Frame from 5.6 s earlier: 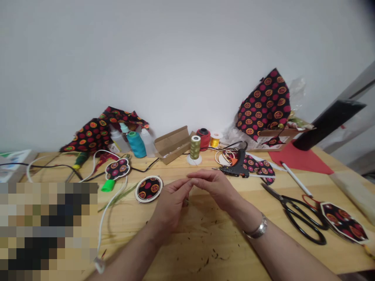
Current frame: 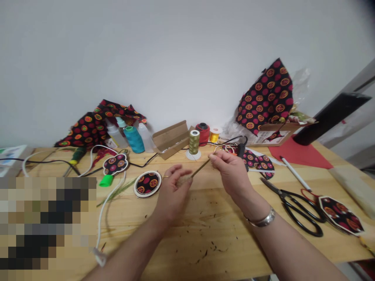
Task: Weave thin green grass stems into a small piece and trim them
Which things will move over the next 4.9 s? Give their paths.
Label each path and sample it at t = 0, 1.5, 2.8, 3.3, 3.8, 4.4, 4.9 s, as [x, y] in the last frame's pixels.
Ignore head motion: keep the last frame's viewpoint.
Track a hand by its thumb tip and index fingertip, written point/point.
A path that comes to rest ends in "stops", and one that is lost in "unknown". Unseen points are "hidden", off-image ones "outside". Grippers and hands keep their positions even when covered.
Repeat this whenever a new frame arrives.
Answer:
bundle of thin green stems: [198, 170] [195, 208] [185, 225] [181, 226] [178, 216] [175, 208] [176, 210]
left hand: [192, 177]/[191, 171] [205, 204]/[207, 217] [193, 210]/[196, 213] [189, 203]/[191, 205] [184, 200]/[186, 203] [181, 186]/[182, 189] [180, 187]/[183, 191]
right hand: [210, 155]/[217, 165] [208, 225]/[198, 237] outside outside unknown

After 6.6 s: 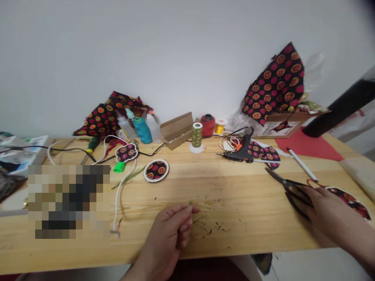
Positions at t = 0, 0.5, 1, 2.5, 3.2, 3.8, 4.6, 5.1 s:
bundle of thin green stems: [191, 212] [194, 214] [195, 217] [191, 217] [184, 219] [194, 216] [191, 212] [189, 214]
large black scissors: [291, 191] [259, 233] hidden [231, 236] [287, 205] [287, 197] stops
left hand: [193, 205]/[197, 211] [197, 207]/[201, 214] [200, 214]/[203, 228] [192, 209]/[195, 219] [184, 203]/[188, 207] [193, 206]/[200, 212] [174, 194]/[199, 215] unknown
right hand: [304, 201]/[295, 191] [266, 267]/[240, 226] unknown

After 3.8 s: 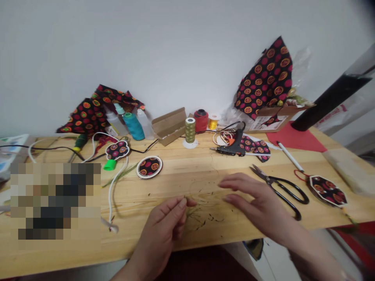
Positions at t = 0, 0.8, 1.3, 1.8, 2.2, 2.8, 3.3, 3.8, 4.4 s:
bundle of thin green stems: [187, 209] [184, 205] [183, 207] [183, 209] [189, 208] [193, 206] [193, 207] [182, 215] [200, 199]
left hand: [186, 199]/[194, 205] [166, 188]/[193, 208] unknown
right hand: [228, 193]/[221, 186] [191, 202]/[191, 194] [182, 212]/[179, 214] [187, 208]/[187, 213] [195, 204]/[194, 212] [199, 199]/[200, 208] [197, 203]/[198, 211] [223, 192]/[220, 197] [221, 200]/[222, 208]

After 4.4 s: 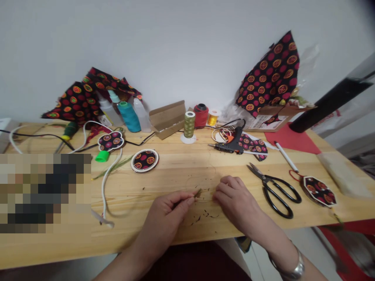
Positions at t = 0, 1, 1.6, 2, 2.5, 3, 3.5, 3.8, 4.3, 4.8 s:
bundle of thin green stems: [196, 195] [191, 188] [191, 189] [191, 189] [187, 185] [185, 184] [189, 186] [190, 187] [191, 190] [192, 191]
left hand: [195, 198]/[201, 197] [192, 193]/[195, 196] [192, 193]/[193, 200] [192, 194]/[195, 196] [190, 190]/[191, 191] [188, 190]/[188, 190] [191, 190]/[192, 193] [191, 192]/[191, 198] [194, 195]/[194, 205] [193, 196]/[196, 206]
right hand: [217, 197]/[217, 204] [192, 189]/[190, 187] [190, 193]/[190, 194] [191, 188]/[192, 193] [191, 186]/[191, 193] [188, 192]/[188, 193] [193, 185]/[191, 186] [196, 183]/[193, 178] [191, 195]/[190, 200] [192, 191]/[197, 197]

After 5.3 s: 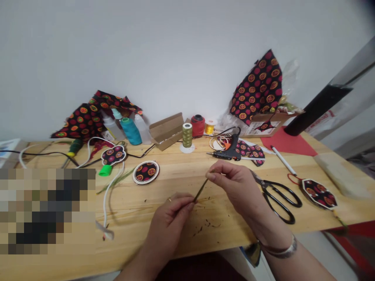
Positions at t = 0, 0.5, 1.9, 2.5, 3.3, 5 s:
bundle of thin green stems: [200, 191] [201, 190] [189, 201] [192, 202] [190, 215] hidden
left hand: [193, 204]/[198, 198] [199, 207]/[211, 216] [195, 203]/[199, 204] [197, 204]/[199, 206] [193, 209]/[197, 217] unknown
right hand: [206, 174]/[210, 180] [202, 179]/[200, 184] outside outside [204, 190]/[193, 183] [195, 88]/[192, 87]

